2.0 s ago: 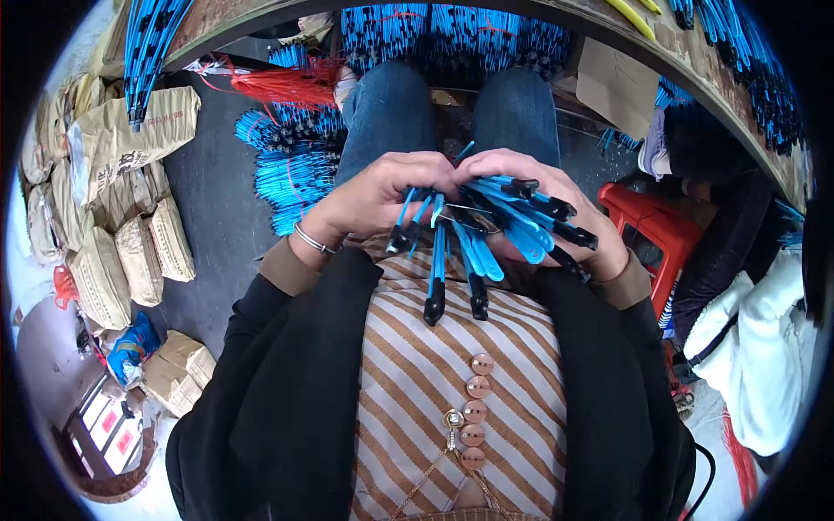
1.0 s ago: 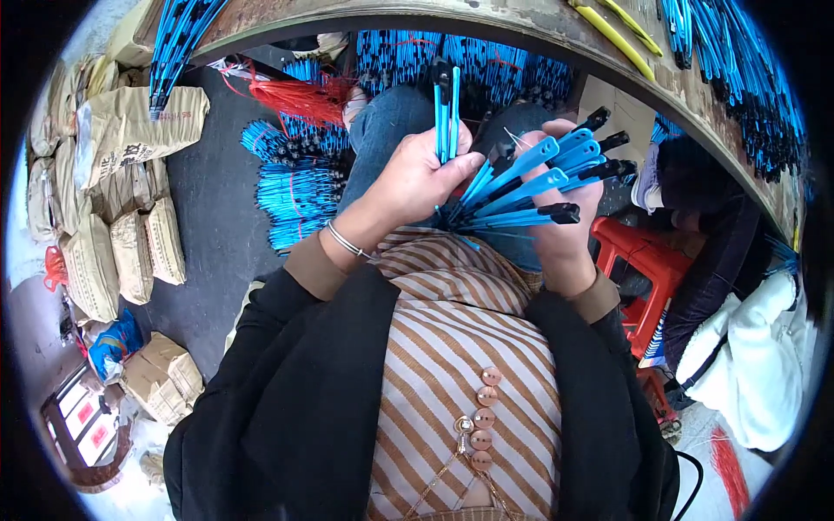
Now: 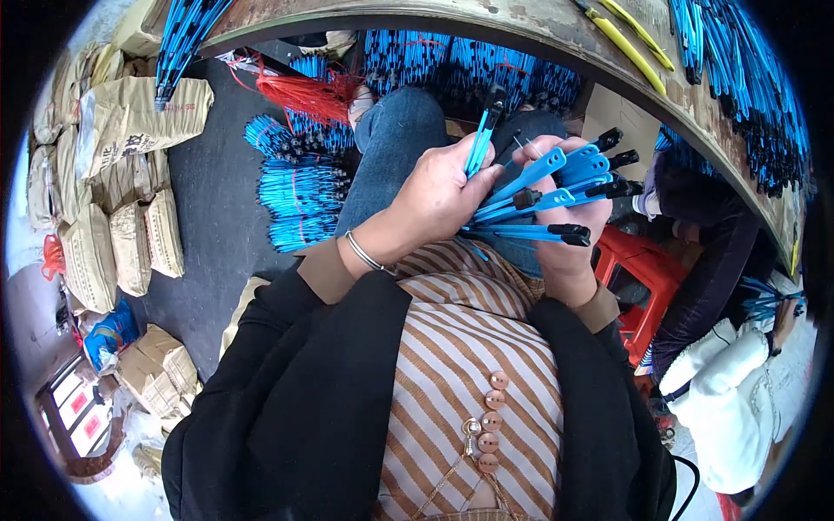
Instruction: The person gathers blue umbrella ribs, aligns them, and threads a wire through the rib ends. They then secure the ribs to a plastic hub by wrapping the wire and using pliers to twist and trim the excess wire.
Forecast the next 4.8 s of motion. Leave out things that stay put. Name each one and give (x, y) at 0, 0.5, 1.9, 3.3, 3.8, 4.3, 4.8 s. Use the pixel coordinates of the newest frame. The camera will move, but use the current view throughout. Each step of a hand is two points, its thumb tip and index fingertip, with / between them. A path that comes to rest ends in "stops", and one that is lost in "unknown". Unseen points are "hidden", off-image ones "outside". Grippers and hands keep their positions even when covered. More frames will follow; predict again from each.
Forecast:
bundle of blue umbrella ribs: (521, 193) (524, 195) (441, 201) (481, 172) (494, 143) (499, 145) (431, 181)
thin metal wire: (520, 145) (528, 148) hidden (497, 139) (508, 136) (508, 136) (449, 174)
gray notched plastic hub: hidden hidden hidden hidden hidden outside (441, 146)
left hand: (492, 173)/(482, 173) (495, 176)/(487, 176) (422, 209)/(443, 175) (491, 194)/(490, 166) outside outside (429, 159)/(458, 88)
right hand: (529, 170)/(540, 144) (531, 176)/(551, 148) (512, 233)/(533, 106) (464, 198)/(482, 182) (500, 167)/(518, 150) (501, 178)/(500, 141) (455, 211)/(448, 176)

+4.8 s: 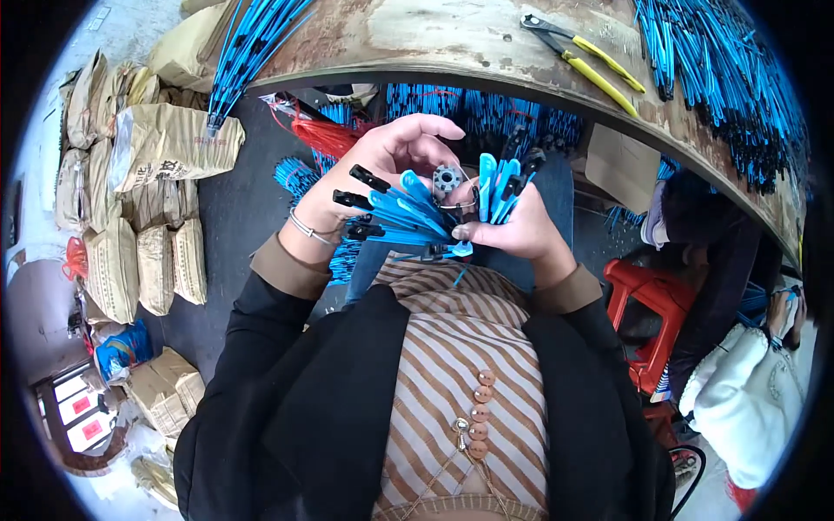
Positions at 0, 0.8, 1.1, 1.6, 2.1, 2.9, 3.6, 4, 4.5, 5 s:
bundle of blue umbrella ribs: (440, 208) (440, 209) (443, 203) (462, 191) (492, 230) (481, 251) (479, 254) (483, 245) (467, 230) (472, 216)
thin metal wire: (456, 204) (463, 201) (463, 200) (481, 212) (500, 225) (494, 200) (492, 213) (492, 219) hidden hidden
gray notched plastic hub: (447, 178) (450, 187) (453, 183) (461, 176) (486, 209) (483, 227) (479, 236) (481, 230) (465, 219) (468, 204)
left hand: (437, 189)/(459, 133) (435, 194)/(455, 174) (430, 194)/(456, 166) (454, 202)/(462, 158) (476, 234)/(489, 205) (470, 245)/(493, 215) (465, 251)/(493, 207) (465, 226)/(497, 165) (459, 240)/(451, 213) (474, 224)/(456, 187)
right hand: (462, 236)/(455, 207) (458, 232)/(464, 207) (458, 224)/(468, 198) (459, 220)/(469, 197) (509, 239)/(501, 224) (490, 249)/(491, 233) (488, 255)/(481, 227) (491, 255)/(469, 207) (468, 244)/(458, 181) (486, 225)/(502, 177)

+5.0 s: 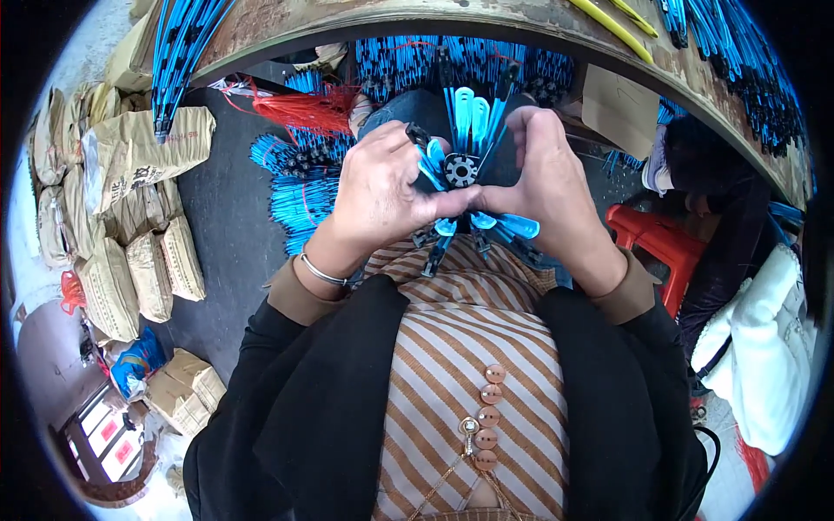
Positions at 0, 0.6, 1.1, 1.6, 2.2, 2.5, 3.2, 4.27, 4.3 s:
bundle of blue umbrella ribs: (467, 182) (456, 195) (457, 201) (464, 200) (457, 170) (453, 171) (458, 172) (421, 196) (424, 198)
thin metal wire: hidden (476, 179) (474, 178) (484, 183) (476, 146) (466, 157) hidden hidden hidden
gray notched plastic hub: (460, 169) (452, 184) (455, 189) (459, 191) (455, 159) (445, 162) (440, 170) (418, 191) (420, 191)
yellow-handled pliers: (612, 20) (612, 20) (612, 20) (612, 20) (612, 20) (612, 20) (612, 20) (544, 179) (536, 192)
left hand: (470, 193)/(443, 150) (464, 202)/(457, 153) (467, 203)/(467, 168) (475, 200)/(477, 175) (476, 176)/(472, 153) (471, 179)/(466, 159) (462, 184)/(456, 172) (450, 215)/(447, 186) (451, 214)/(450, 186)
right hand: (484, 192)/(498, 133) (466, 206)/(462, 189) (469, 207)/(471, 197) (471, 208)/(468, 194) (466, 184)/(459, 176) (462, 188)/(460, 180) (478, 182)/(486, 168) (560, 215)/(560, 128) (570, 209)/(561, 132)

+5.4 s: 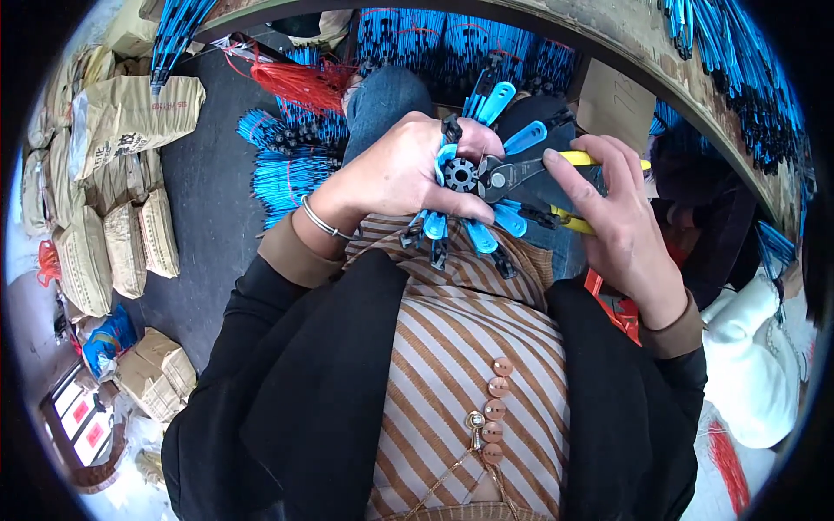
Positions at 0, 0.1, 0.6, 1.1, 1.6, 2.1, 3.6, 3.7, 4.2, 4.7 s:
bundle of blue umbrella ribs: (467, 185) (470, 189) (469, 191) (459, 187) (446, 174) (482, 181) (339, 183) (332, 213) (331, 197) (349, 186)
thin metal wire: hidden hidden hidden hidden (457, 166) hidden hidden hidden (347, 183) (363, 170)
gray notched plastic hub: (460, 175) (462, 180) (459, 183) (454, 180) (437, 172) (474, 175) hidden (324, 201) (327, 197) (341, 183)
yellow-handled pliers: (547, 185) (548, 183) (550, 188) (540, 194) (536, 181) (699, 93) (632, 3) stops
left hand: (486, 218)/(492, 169) (487, 221)/(494, 172) (480, 232)/(493, 180) (471, 227)/(491, 176) (465, 199)/(483, 166) (500, 193)/(497, 177) (360, 196)/(352, 159) (362, 216)/(346, 184) (365, 215)/(356, 177) (376, 193)/(362, 164)
right hand: (591, 209)/(548, 159) (598, 208)/(551, 157) (601, 214)/(552, 165) (587, 224)/(545, 182) (570, 203)/(547, 148) (662, 116)/(678, 76) (407, 189)/(404, 186) (399, 213)/(391, 208) (384, 200)/(371, 190) (381, 177)/(367, 162)

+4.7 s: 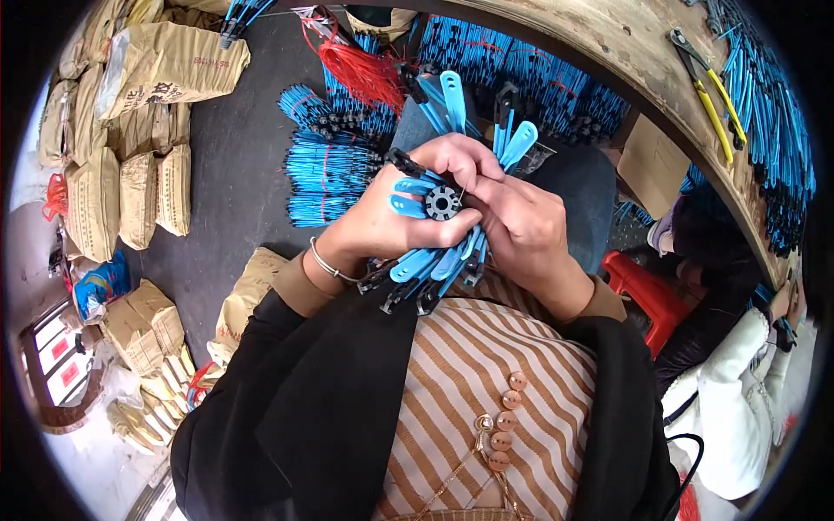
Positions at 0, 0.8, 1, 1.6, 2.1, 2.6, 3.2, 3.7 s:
bundle of blue umbrella ribs: (446, 206) (469, 180) (491, 189) (504, 202) (507, 224) (506, 220) (506, 200) (505, 195)
thin metal wire: (463, 194) hidden hidden (523, 193) (530, 208) (528, 204) (528, 199) (530, 188)
gray notched plastic hub: (442, 203) (460, 180) (487, 186) (500, 200) (504, 218) (504, 212) (501, 199) (500, 190)
yellow-handled pliers: (706, 89) (700, 82) (700, 77) (616, 226) (578, 234) (573, 226) (549, 221) (590, 218)
left hand: (472, 220)/(470, 192) (489, 203)/(486, 171) (505, 207)/(507, 176) (517, 219)/(546, 183) (516, 234)/(550, 198) (505, 230)/(547, 193) (512, 224)/(543, 193) (521, 219)/(526, 183)
right hand: (474, 203)/(466, 187) (694, 105)/(708, 87) (698, 85)/(709, 57) (609, 271)/(610, 194) (629, 259)/(588, 199) (621, 257)/(581, 201) (557, 241)/(547, 192) (586, 249)/(593, 192)

